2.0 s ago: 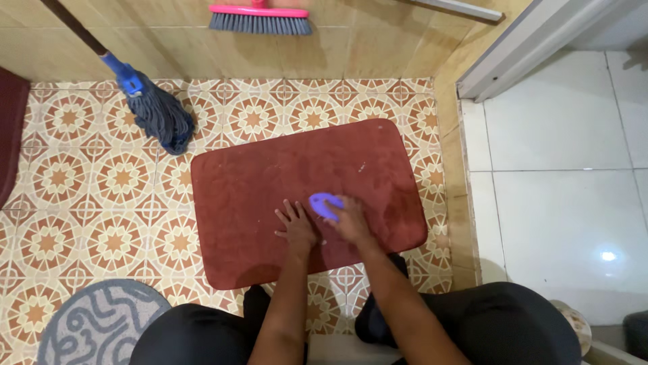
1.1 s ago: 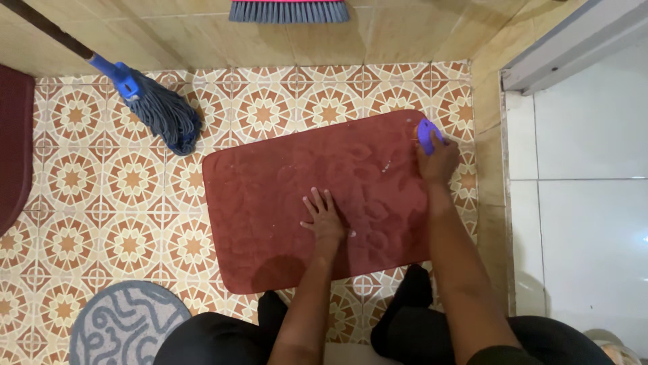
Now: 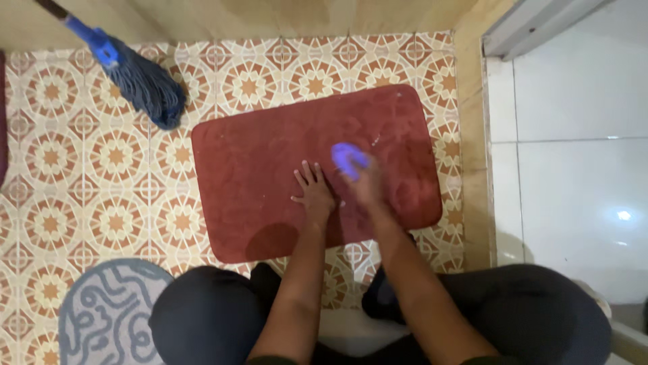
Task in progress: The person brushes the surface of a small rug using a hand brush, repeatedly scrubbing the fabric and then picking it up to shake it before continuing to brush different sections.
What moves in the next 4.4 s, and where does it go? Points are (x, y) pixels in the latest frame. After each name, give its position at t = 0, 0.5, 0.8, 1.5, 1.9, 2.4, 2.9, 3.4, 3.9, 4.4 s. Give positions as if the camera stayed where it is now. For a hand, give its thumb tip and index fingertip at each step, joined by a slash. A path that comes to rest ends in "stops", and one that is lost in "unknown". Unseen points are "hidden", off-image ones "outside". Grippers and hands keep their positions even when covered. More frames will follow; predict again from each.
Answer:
purple hand brush: (350, 160) (373, 174) (380, 172) (316, 144) (397, 154) (308, 172) (303, 179) (280, 187) (298, 185) (284, 190)
small red rectangular rug: (317, 172) (315, 171) (317, 168) (330, 116) stops
left hand: (344, 201)/(314, 161) (341, 226)/(300, 190) (344, 225)/(300, 189) (301, 195)/(270, 179) (299, 196)/(271, 177) (289, 178)/(287, 178) (320, 192)/(283, 175) (289, 207)/(281, 183) (304, 203)/(298, 179) (298, 205)/(282, 184)
right hand: (352, 169)/(361, 154) (364, 190)/(377, 169) (364, 186)/(383, 167) (318, 160)/(329, 138) (380, 171)/(393, 153) (303, 202)/(319, 169) (332, 196)/(342, 174) (326, 210)/(324, 177) (332, 205)/(323, 184) (331, 200)/(327, 179)

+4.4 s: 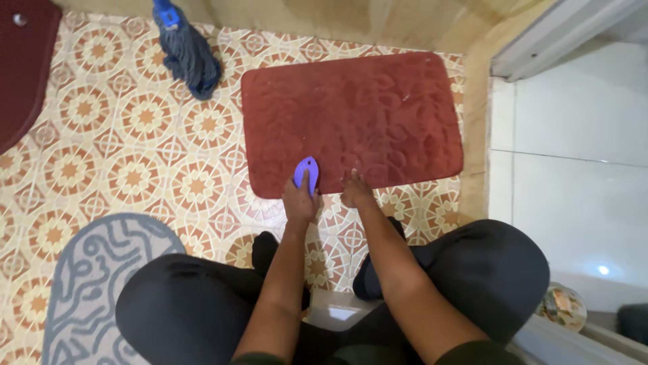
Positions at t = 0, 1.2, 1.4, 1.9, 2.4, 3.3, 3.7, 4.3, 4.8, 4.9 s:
purple hand brush: (306, 175) (344, 172) (351, 168) (295, 165) (353, 172) (298, 156) (337, 163) (282, 149) (265, 155) (262, 157)
small red rectangular rug: (351, 124) (351, 142) (350, 144) (352, 143) (349, 145) (354, 142) stops
left hand: (316, 191)/(305, 170) (354, 182)/(343, 163) (359, 182)/(349, 161) (305, 175)/(291, 158) (355, 181)/(347, 163) (308, 163)/(295, 157) (342, 173)/(330, 154) (297, 158)/(276, 143) (279, 164)/(261, 148) (276, 164)/(254, 152)
right hand: (343, 195)/(341, 177) (355, 185)/(367, 158) (358, 187)/(366, 159) (354, 190)/(366, 159) (357, 189)/(366, 161) (355, 192)/(369, 159) stops

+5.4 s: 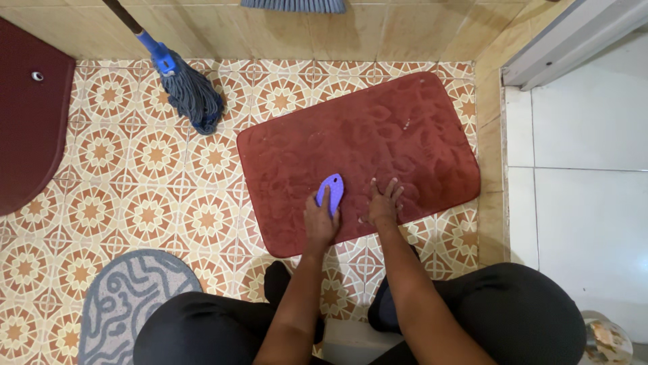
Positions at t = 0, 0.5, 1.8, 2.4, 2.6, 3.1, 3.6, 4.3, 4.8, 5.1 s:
purple hand brush: (330, 193) (291, 191) (342, 193) (329, 183) (297, 164) (378, 106) (298, 133) (330, 146) (366, 156) (343, 190)
small red rectangular rug: (357, 162) (360, 162) (354, 163) (341, 163) (343, 162) (346, 162) (350, 162) (347, 167) stops
left hand: (337, 210)/(326, 186) (306, 201)/(281, 187) (345, 201)/(322, 185) (294, 198)/(259, 202) (294, 202)/(262, 204) (295, 205)/(263, 206) (321, 186)/(286, 162) (321, 188)/(285, 163) (322, 189)/(293, 167) (344, 228)/(326, 206)
right hand: (360, 218)/(373, 178) (361, 217)/(374, 178) (363, 210)/(373, 182) (316, 199)/(331, 167) (295, 186)/(298, 153) (358, 118)/(377, 105) (297, 145)/(292, 129) (332, 160)/(323, 149) (362, 164)/(379, 146) (335, 203)/(348, 179)

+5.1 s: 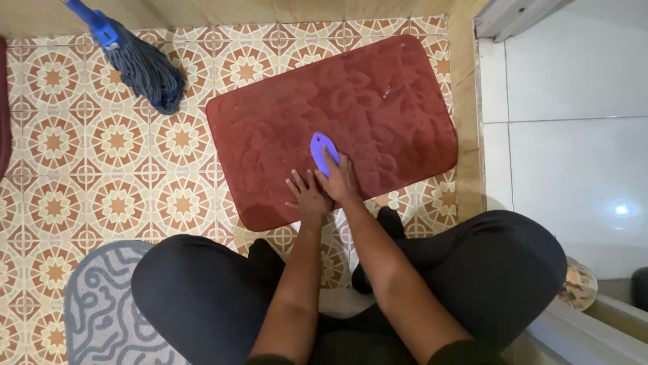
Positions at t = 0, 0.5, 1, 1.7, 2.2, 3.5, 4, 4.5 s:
purple hand brush: (324, 154) (352, 148) (393, 147) (375, 148) (317, 159) (242, 104) (304, 93) (259, 90)
left hand: (329, 192)/(309, 172) (325, 192)/(298, 167) (328, 204)/(294, 171) (324, 205)/(292, 173) (302, 165)/(290, 170) (255, 113)/(238, 97) (307, 108)/(301, 89) (271, 108)/(256, 84)
right hand: (317, 168)/(329, 142) (344, 164)/(353, 142) (377, 163)/(389, 144) (367, 166)/(384, 145) (314, 175)/(334, 152) (313, 180)/(351, 140) (311, 180)/(350, 138) (310, 177)/(349, 135)

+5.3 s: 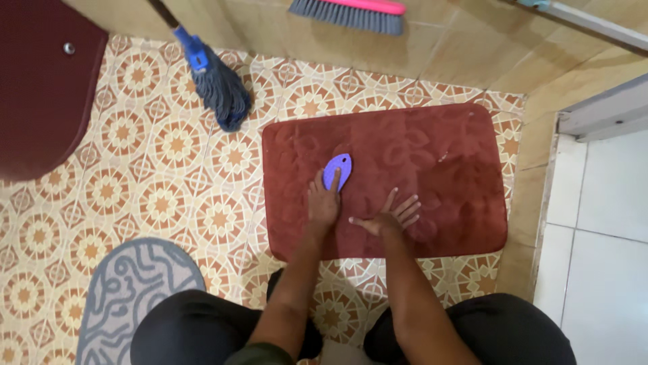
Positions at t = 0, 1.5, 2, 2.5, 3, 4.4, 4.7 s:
purple hand brush: (337, 172) (345, 210) (447, 215) (435, 212) (395, 207) (444, 198) (448, 193)
small red rectangular rug: (385, 181) (383, 184) (381, 180) (371, 176) (370, 180) stops
left hand: (335, 184)/(336, 167) (348, 252)/(324, 225) (348, 246)/(314, 223) (337, 243)/(309, 211) (345, 250)/(308, 214) (378, 249)/(342, 210) (380, 249)/(344, 210)
right hand: (350, 219)/(400, 186) (338, 228)/(355, 203) (430, 219)/(455, 215) (419, 220)/(440, 208) (381, 221)/(395, 204) (432, 210)/(447, 198) (433, 201)/(455, 190)

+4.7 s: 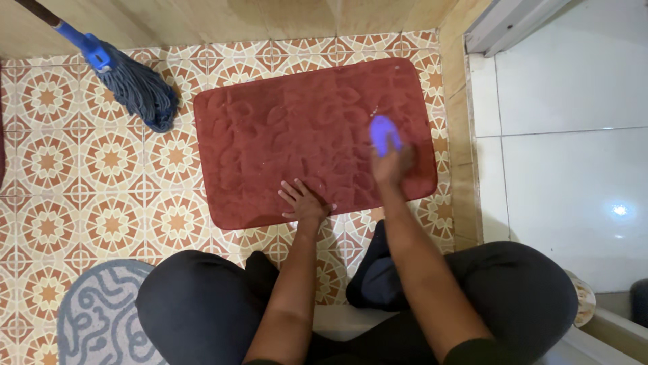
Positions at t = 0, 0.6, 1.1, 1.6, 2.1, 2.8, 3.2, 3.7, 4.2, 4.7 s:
purple hand brush: (385, 136) (412, 132) (344, 157) (325, 163) (400, 130) (407, 110) (330, 114) (338, 97) (412, 89) (349, 155)
left hand: (337, 206)/(294, 179) (337, 204)/(294, 178) (335, 203)/(291, 179) (327, 191)/(293, 160) unknown
right hand: (374, 147)/(390, 131) (398, 143)/(418, 132) (343, 173)/(349, 153) (327, 176)/(336, 157) (386, 138)/(402, 129) (393, 119)/(414, 107) (332, 130)/(334, 109) (336, 113)/(342, 91) (396, 101)/(415, 84) (337, 171)/(357, 161)

